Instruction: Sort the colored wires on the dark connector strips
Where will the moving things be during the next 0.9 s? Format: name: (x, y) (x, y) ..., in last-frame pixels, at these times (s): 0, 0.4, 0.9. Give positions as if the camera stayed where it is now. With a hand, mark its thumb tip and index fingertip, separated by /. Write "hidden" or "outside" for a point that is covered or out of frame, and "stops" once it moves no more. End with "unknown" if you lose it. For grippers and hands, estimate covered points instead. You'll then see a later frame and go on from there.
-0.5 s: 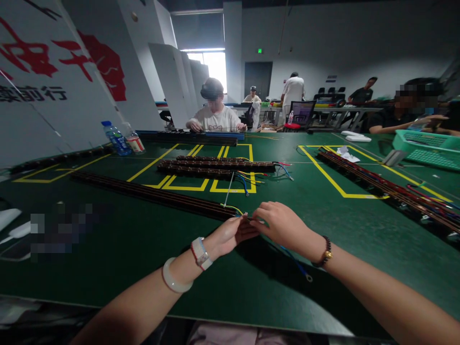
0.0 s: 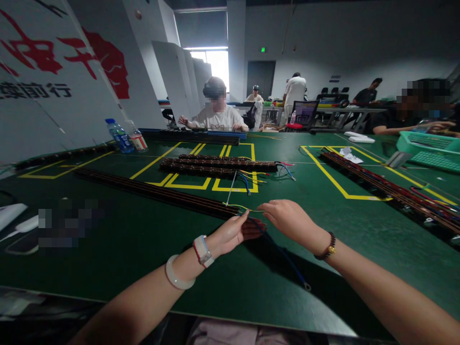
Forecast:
blue wire with ring terminal: (285, 255) (274, 257) (232, 266)
left hand: (250, 213)/(258, 220) (252, 216)/(259, 224) (253, 219)/(251, 233)
right hand: (267, 214)/(263, 215) (266, 212)/(259, 211) (265, 205)/(259, 201)

